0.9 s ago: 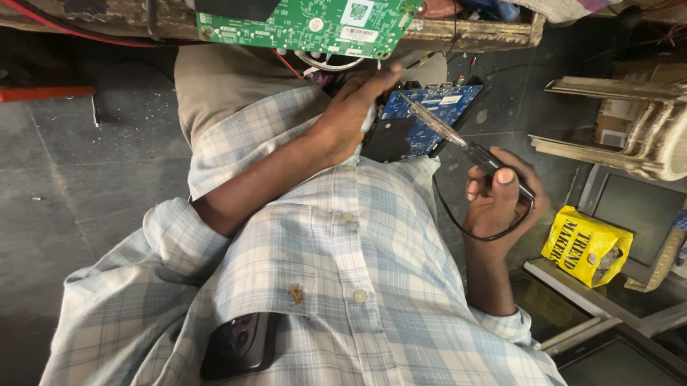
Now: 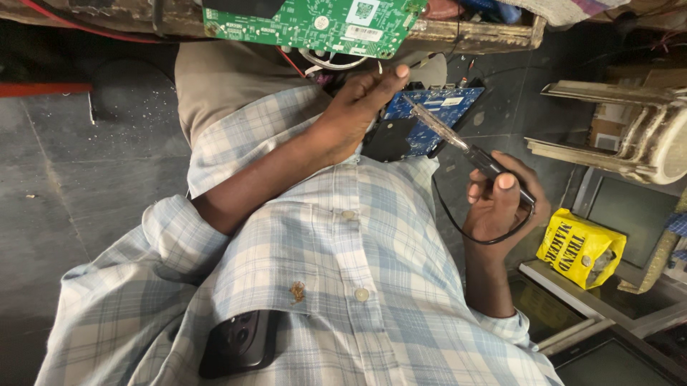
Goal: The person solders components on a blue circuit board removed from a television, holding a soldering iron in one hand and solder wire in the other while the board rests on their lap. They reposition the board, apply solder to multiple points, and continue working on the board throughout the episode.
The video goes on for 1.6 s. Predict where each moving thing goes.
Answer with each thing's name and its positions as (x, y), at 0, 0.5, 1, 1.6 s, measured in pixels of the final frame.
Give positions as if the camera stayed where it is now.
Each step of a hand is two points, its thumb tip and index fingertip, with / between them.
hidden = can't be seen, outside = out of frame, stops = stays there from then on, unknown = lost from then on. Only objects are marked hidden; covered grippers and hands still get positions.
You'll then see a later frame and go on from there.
left hand: (400, 74)/(412, 90) (401, 73)/(396, 97) (401, 73)/(400, 97) (401, 73)/(406, 93)
right hand: (512, 177)/(500, 154) (498, 179)/(493, 159) stops

